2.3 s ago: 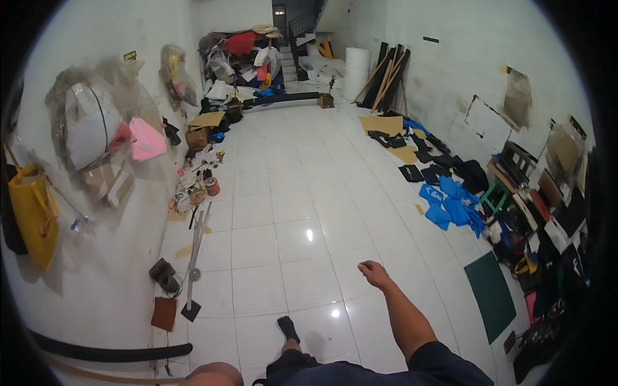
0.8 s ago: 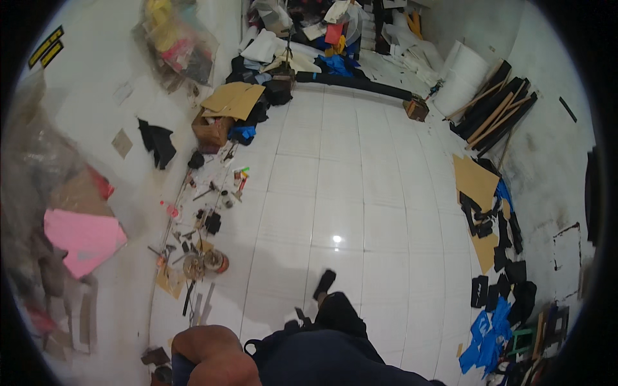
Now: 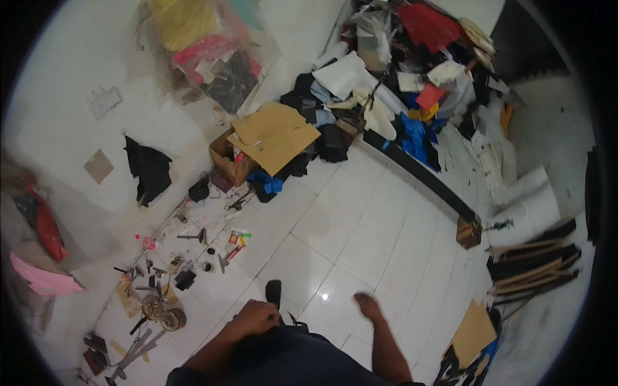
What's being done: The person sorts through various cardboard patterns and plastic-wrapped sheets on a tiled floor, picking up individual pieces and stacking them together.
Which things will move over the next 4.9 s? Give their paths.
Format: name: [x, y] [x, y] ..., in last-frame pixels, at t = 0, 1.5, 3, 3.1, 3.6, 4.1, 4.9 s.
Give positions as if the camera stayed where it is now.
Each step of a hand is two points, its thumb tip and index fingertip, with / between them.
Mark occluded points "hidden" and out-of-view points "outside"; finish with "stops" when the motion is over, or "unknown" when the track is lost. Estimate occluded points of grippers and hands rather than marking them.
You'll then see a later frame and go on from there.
large brown cardboard pattern sheet: [276, 141] [276, 141] [267, 111] stops
clear plastic sheet: hidden hidden [275, 138] [274, 138] [272, 136] [276, 137] [268, 124]
left hand: [273, 322]/[270, 318] [346, 177]/[348, 184] [264, 110]/[263, 107] [263, 109]/[262, 106] [260, 106]/[259, 104] [261, 106]/[259, 105] [264, 110]/[261, 107]
right hand: [351, 298]/[353, 295] [349, 162]/[350, 168] [291, 147]/[284, 141] [291, 146]/[286, 143] [291, 142]/[288, 138] [293, 143]/[290, 141] [272, 110]/[273, 107]

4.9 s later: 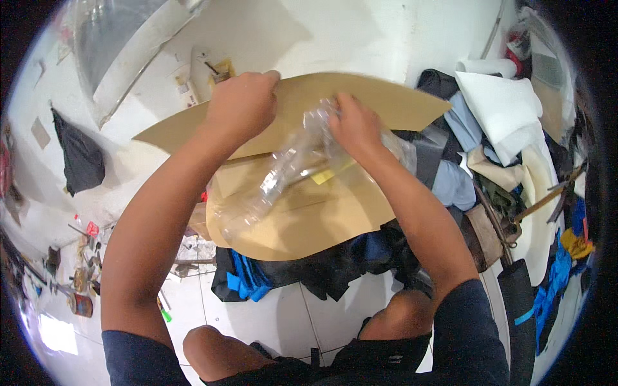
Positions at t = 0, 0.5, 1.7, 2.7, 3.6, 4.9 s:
large brown cardboard pattern sheet: [295, 106] [299, 84] [283, 74] [265, 59] [266, 51] [271, 57]
clear plastic sheet: [304, 154] [315, 122] [331, 86] [333, 83] [336, 83] [334, 92]
left hand: [270, 96]/[267, 87] [267, 71]/[271, 61] [274, 60]/[286, 36] [281, 88]/[308, 68] [285, 83]/[312, 62] [281, 98]/[307, 79]
right hand: [334, 116]/[342, 107] [323, 80]/[331, 67] [284, 129]/[282, 109] [323, 134]/[310, 124] [340, 164]/[332, 158] [324, 187]/[319, 179]

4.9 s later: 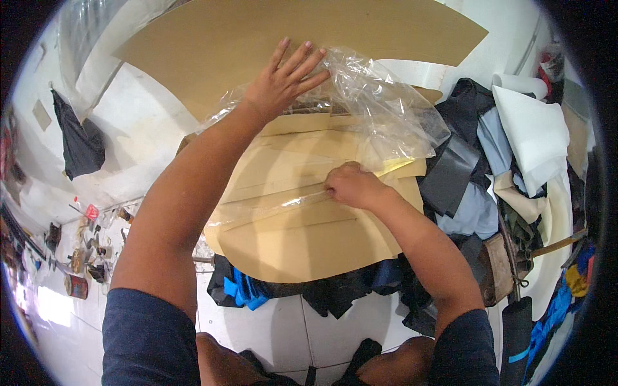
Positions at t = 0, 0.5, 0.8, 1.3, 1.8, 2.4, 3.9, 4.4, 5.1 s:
large brown cardboard pattern sheet: [285, 43] [281, 40] [269, 37] [275, 29] [288, 18] [283, 21] hidden [294, 40] [299, 35]
clear plastic sheet: [357, 92] [354, 87] [353, 80] [353, 73] [354, 81] [351, 83] hidden [370, 84] [367, 87]
long yellow paper strip: [388, 167] [388, 167] [388, 167] [388, 167] [388, 167] [388, 167] [367, 158] hidden hidden
light blue pattern sheet: hidden hidden hidden hidden hidden hidden [344, 128] [344, 128] [316, 143]
left hand: [293, 92]/[326, 73] [296, 93]/[325, 72] [297, 106]/[322, 69] [285, 83]/[311, 58] [278, 91]/[303, 61] [282, 97]/[303, 68] unknown
right hand: [335, 199]/[330, 189] [326, 105]/[330, 103] [328, 88]/[332, 83] [360, 202]/[361, 185] [350, 202]/[357, 190] [365, 181]/[386, 166] [367, 181]/[360, 170] [360, 123]/[358, 111] [350, 163]/[351, 158]

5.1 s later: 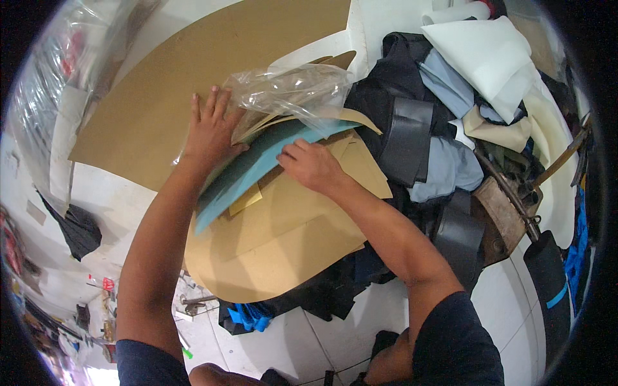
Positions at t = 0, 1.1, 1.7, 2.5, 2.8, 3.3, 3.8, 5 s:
large brown cardboard pattern sheet: [198, 77] [190, 72] [199, 75] [197, 69] [197, 75] [202, 95] [241, 113] [211, 63]
clear plastic sheet: [280, 92] [271, 83] [284, 99] [276, 73] [276, 90] [293, 106] [351, 97] [340, 72]
rounded tan cardboard pattern: [280, 246] [280, 246] [280, 246] [269, 227] [242, 183] [239, 185] [233, 162] [222, 105]
left hand: [240, 147]/[241, 108] [226, 129]/[235, 100] [241, 153]/[241, 116] [218, 125]/[230, 102] [231, 142]/[238, 118] [257, 147]/[247, 125] [250, 193]/[257, 170] [230, 152]/[228, 139]
right hand: [291, 170]/[290, 165] [323, 240]/[306, 214] [278, 142]/[277, 134] [325, 264]/[303, 242] [284, 157]/[282, 152] [281, 148]/[276, 140] [280, 134]/[276, 122] [257, 148]/[258, 136]

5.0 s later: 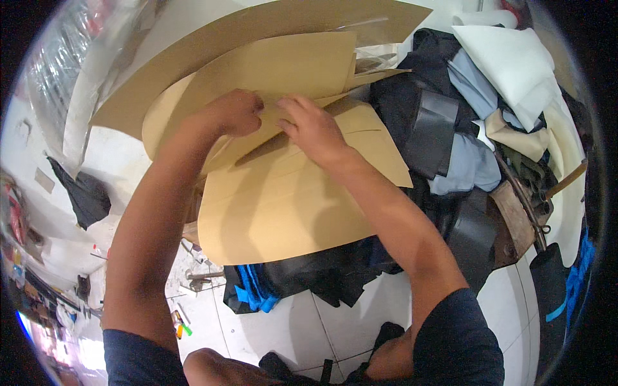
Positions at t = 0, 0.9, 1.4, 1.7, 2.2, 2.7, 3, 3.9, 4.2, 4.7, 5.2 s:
large brown cardboard pattern sheet: [246, 34] [242, 22] [241, 30] [237, 24] [224, 25] [226, 21] [233, 23] [224, 27] [229, 26] [230, 24] [219, 20]
clear plastic sheet: [375, 58] [367, 47] [375, 48] [371, 47] hidden hidden hidden hidden hidden hidden hidden
rounded tan cardboard pattern: [256, 75] [249, 63] [251, 66] [235, 59] [223, 59] [229, 55] [236, 57] [218, 57] [227, 58] [228, 53] [217, 46]
rectangular tan cardboard sheet: [290, 207] [287, 175] [276, 106] [268, 102] [263, 100] [270, 75] [282, 75] [282, 52] [290, 59] [290, 55] [279, 44]
wide tan cardboard pattern: hidden [313, 191] [313, 191] [313, 191] [287, 157] [278, 100] [282, 97] [262, 93] [264, 93] [269, 83] [264, 70]
pointed tan cardboard pattern: hidden hidden hidden hidden hidden [304, 162] [304, 162] [301, 137] [286, 110] [282, 97] [275, 90]
left hand: [258, 123]/[256, 112] [243, 103]/[255, 95] [271, 110]/[264, 109] [249, 97]/[248, 94] [245, 89]/[246, 88] [262, 96]/[250, 94] [274, 113]/[252, 102] [262, 86]/[249, 85] [264, 94]/[253, 93] [244, 95]/[247, 86] [239, 83]/[245, 74]
right hand: [287, 121]/[289, 110] [357, 133]/[340, 138] [340, 77]/[323, 78] [339, 178]/[347, 196] [348, 151]/[344, 155] [311, 74]/[309, 80] [308, 71]/[310, 78] [335, 146]/[335, 134] [303, 106]/[308, 90] [313, 117]/[312, 97] [356, 157]/[344, 146]

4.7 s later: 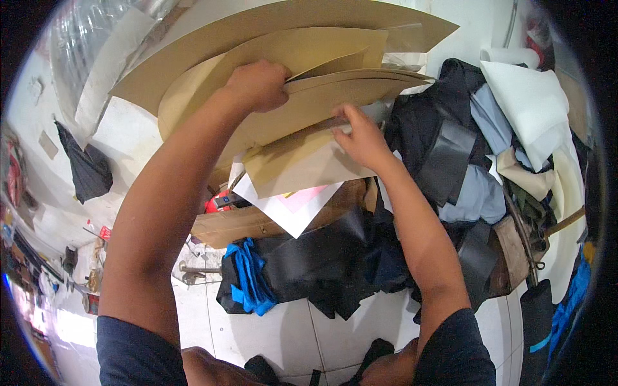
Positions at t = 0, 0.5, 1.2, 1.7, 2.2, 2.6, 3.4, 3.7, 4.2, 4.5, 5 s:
large brown cardboard pattern sheet: [275, 19] [265, 13] [270, 9] [260, 16] [253, 20] [261, 14] [273, 9] [273, 7] [309, 131] [323, 200] [316, 210]
rounded tan cardboard pattern: [270, 48] [261, 39] [265, 37] [257, 39] [253, 39] [262, 38] [264, 40] [263, 39] [298, 150] hidden hidden
rectangular tan cardboard sheet: [328, 64] [320, 50] [322, 50] [324, 50] [322, 48] [325, 50] [320, 46] [322, 48] hidden hidden hidden
wide tan cardboard pattern: [314, 89] [309, 74] [318, 69] [308, 76] [303, 74] [312, 73] [327, 65] [330, 64] [355, 156] hidden hidden
pointed tan cardboard pattern: [319, 104] [312, 96] [317, 87] [308, 98] [307, 93] [310, 99] [323, 92] [325, 93] [353, 175] hidden hidden
beige card rectangle: [309, 166] [308, 157] [301, 121] [303, 160] [321, 143] [336, 130] [304, 160] [306, 157] hidden hidden hidden
white paper sheet: [290, 210] [290, 210] [290, 210] [290, 210] [258, 133] [275, 146] [280, 216] [280, 216] [280, 216] hidden hidden
left hand: [277, 94]/[280, 86] [273, 81]/[279, 74] [272, 83]/[276, 75] [277, 80]/[284, 72] [274, 81]/[278, 72] [276, 82]/[280, 76] [270, 83]/[271, 72] [272, 83]/[273, 72] [313, 178]/[307, 160] [335, 259]/[334, 237] [296, 320]/[303, 304]
right hand: [341, 128]/[342, 109] [372, 174]/[363, 162] [353, 113]/[361, 109] [342, 186]/[329, 171] [322, 130]/[321, 124] [326, 150]/[323, 141] [344, 187]/[335, 177] [346, 182]/[338, 175] [331, 283]/[332, 261] [335, 330]/[343, 302] [350, 171]/[333, 150]

